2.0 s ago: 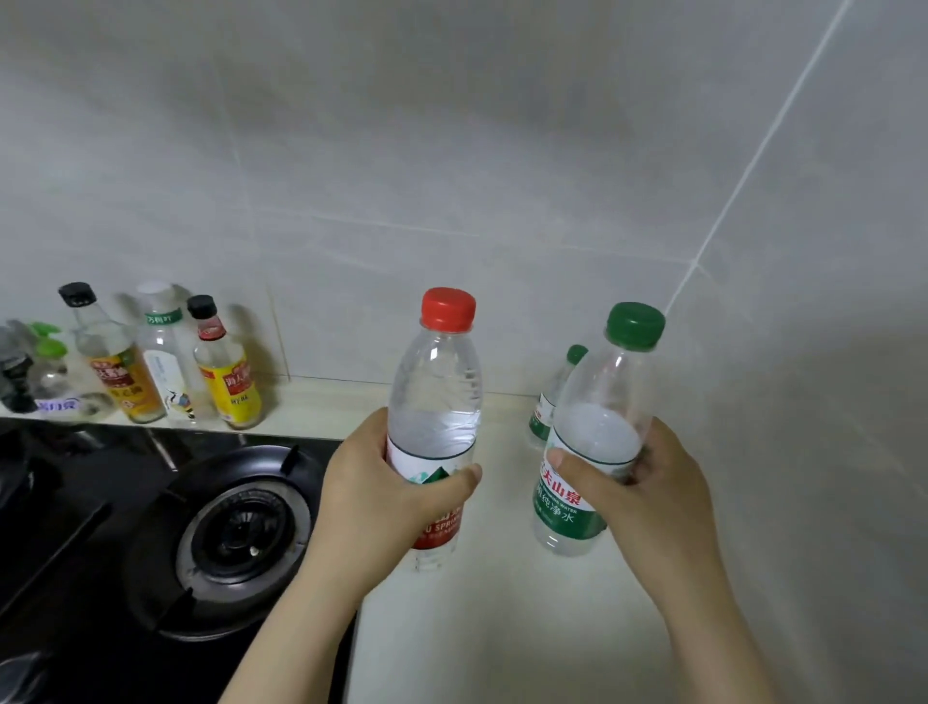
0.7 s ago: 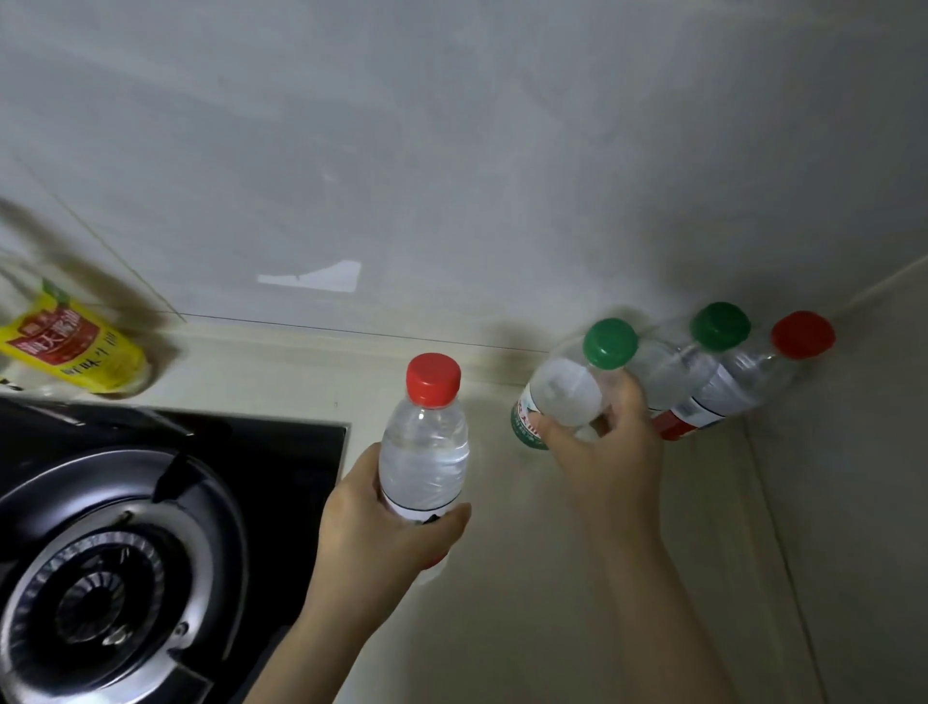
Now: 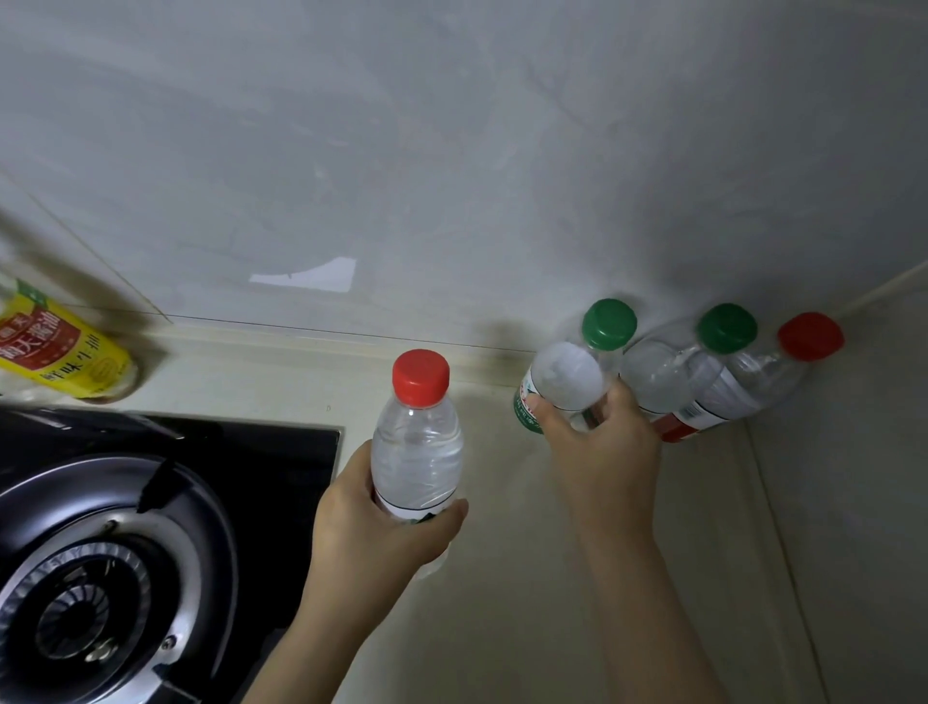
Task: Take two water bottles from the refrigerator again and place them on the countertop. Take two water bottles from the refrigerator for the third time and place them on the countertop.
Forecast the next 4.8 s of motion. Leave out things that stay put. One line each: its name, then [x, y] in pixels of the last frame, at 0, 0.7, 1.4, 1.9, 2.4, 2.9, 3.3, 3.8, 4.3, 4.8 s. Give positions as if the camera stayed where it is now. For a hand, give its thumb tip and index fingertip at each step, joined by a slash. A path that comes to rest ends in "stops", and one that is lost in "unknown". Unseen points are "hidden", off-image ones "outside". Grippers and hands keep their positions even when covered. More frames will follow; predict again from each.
red-capped water bottle with red and white label: [418, 457] [459, 377] [491, 354] [493, 361] [493, 381] [493, 381] [493, 381] [493, 381] hidden hidden
left hand: [462, 510]/[428, 470] [495, 419]/[458, 381] [518, 391]/[492, 354] [528, 410]/[478, 358] [491, 509]/[456, 431] unknown
right hand: [531, 394]/[576, 369] [562, 484]/[588, 459] [570, 502]/[597, 470] [590, 503]/[611, 468] [635, 545]/[669, 497] unknown

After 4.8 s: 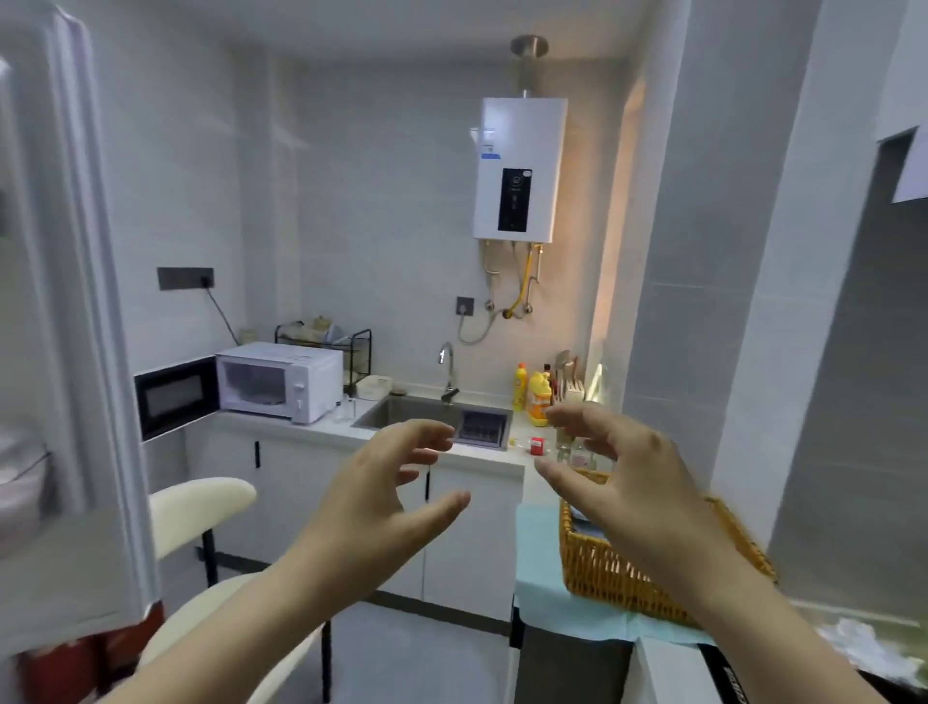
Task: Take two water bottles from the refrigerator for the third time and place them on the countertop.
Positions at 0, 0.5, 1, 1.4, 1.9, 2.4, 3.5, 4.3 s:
left hand: [471, 497]/[460, 431] [150, 522]/[122, 449] unknown
right hand: [533, 461]/[536, 405] [248, 455]/[242, 392] outside unknown

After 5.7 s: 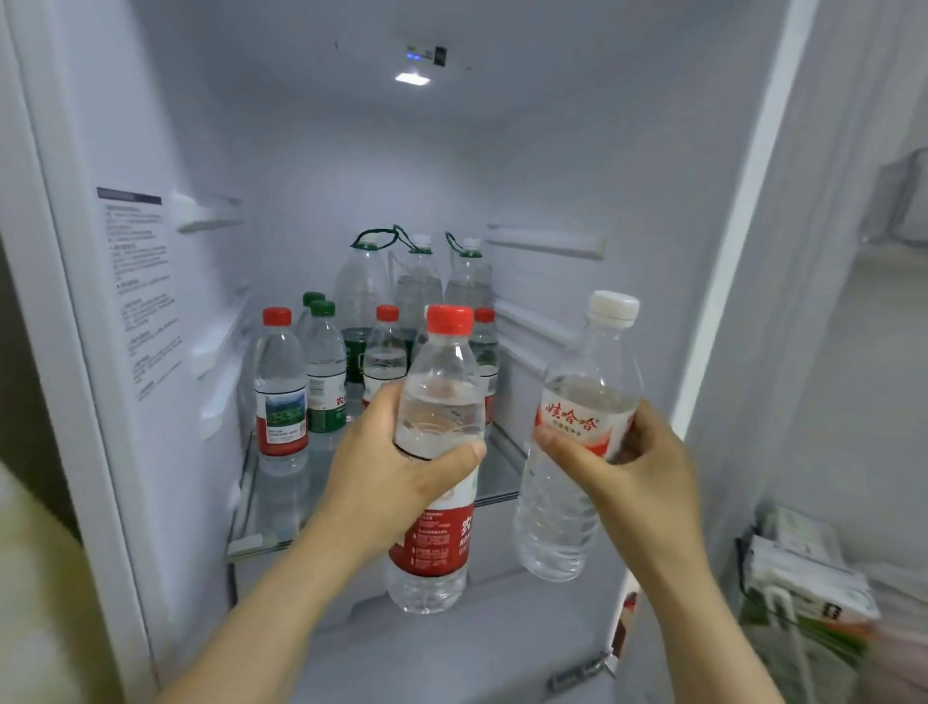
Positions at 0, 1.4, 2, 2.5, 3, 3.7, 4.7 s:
red-capped water bottle with red and white label: [438, 457] outside hidden hidden hidden hidden hidden
left hand: [476, 450]/[450, 401] outside unknown

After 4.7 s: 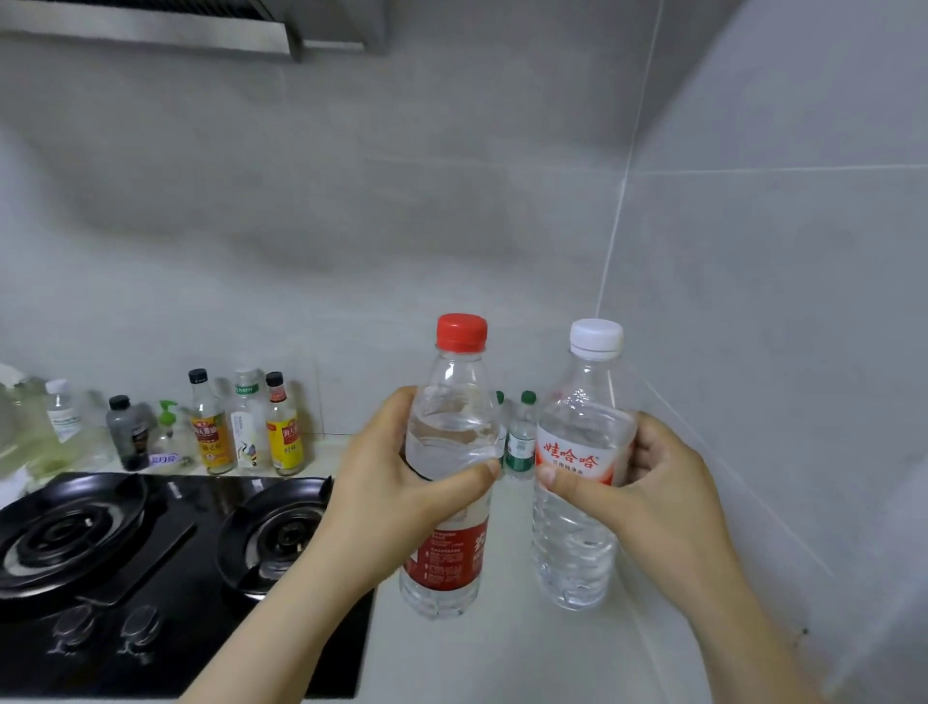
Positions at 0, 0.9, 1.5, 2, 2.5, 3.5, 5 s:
red-capped water bottle with red and white label: [451, 467] [466, 441] [491, 473] [486, 499] [481, 502] [504, 477] [531, 463]
white-capped water bottle with red and white label: [583, 464] [544, 417] [566, 443] [561, 450] [559, 435] [567, 438] [567, 438]
left hand: [495, 467]/[470, 411] [483, 429]/[473, 394] [511, 457]/[503, 424] [506, 480]/[496, 454] [503, 483]/[493, 458] [522, 464]/[513, 442] [551, 454]/[530, 430]
right hand: [541, 480]/[579, 416] [529, 441]/[551, 414] [553, 466]/[570, 447] [547, 465]/[566, 454] [548, 443]/[570, 437] [561, 493]/[584, 481] [572, 509]/[588, 495]

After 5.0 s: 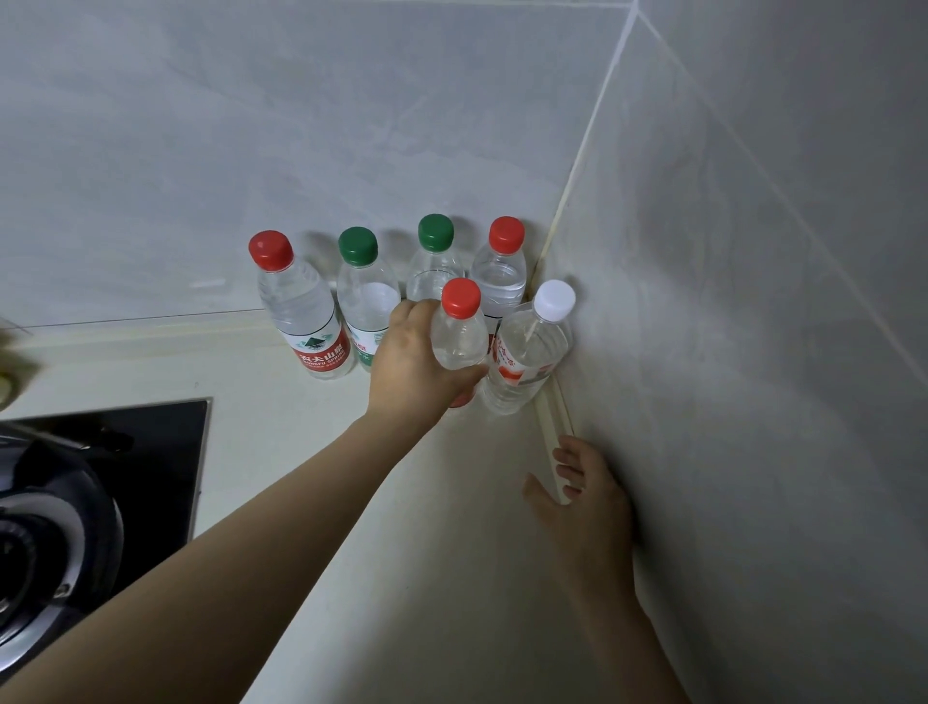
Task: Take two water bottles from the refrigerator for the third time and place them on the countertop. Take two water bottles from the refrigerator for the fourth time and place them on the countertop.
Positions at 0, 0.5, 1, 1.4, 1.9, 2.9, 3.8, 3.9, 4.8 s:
left hand: [489, 367]/[448, 309] [473, 397]/[422, 353] [371, 472]/[347, 411] [15, 573]/outside unknown
right hand: [526, 478]/[557, 439] [524, 478]/[553, 438] [489, 474]/[518, 416] [290, 496]/[298, 404] unknown

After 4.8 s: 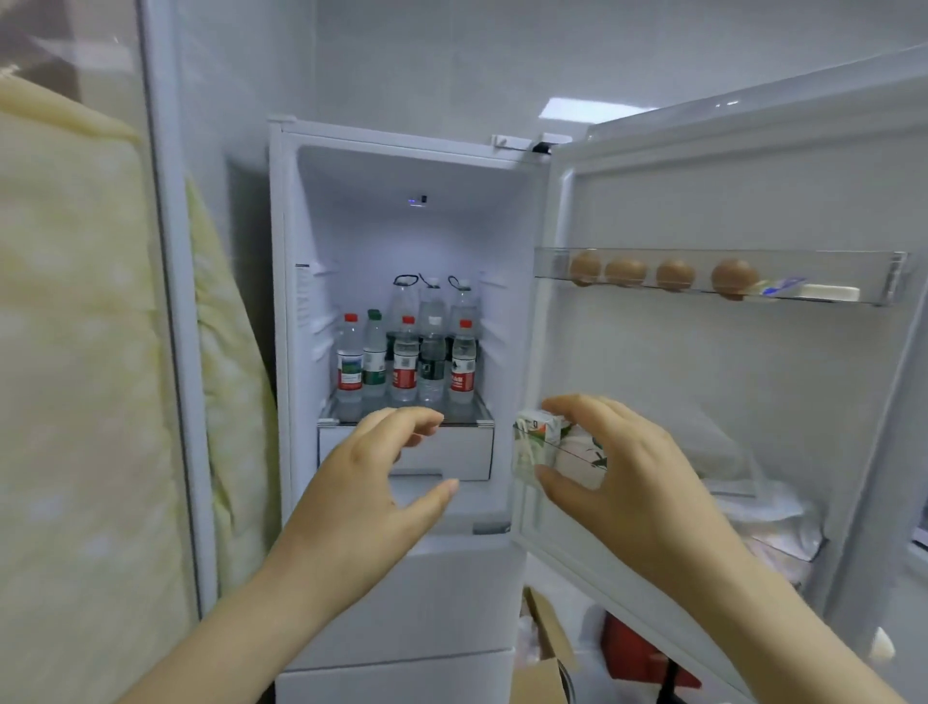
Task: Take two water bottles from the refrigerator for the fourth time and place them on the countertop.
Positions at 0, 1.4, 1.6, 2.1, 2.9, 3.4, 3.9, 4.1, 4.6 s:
left hand: [457, 480]/[452, 414] [396, 379]/[392, 355] [397, 375]/[394, 351] [399, 361]/[392, 344] [413, 377]/[395, 359] [415, 381]/[401, 363] [413, 390]/[402, 370] [411, 392]/[398, 371] [406, 404]/[396, 389]
right hand: [538, 471]/[536, 402] [435, 369]/[442, 345] [431, 369]/[438, 347] [424, 364]/[433, 345] [423, 380]/[438, 362] [421, 386]/[433, 372] [419, 391]/[430, 374] [419, 395]/[430, 378] [419, 406]/[430, 389]

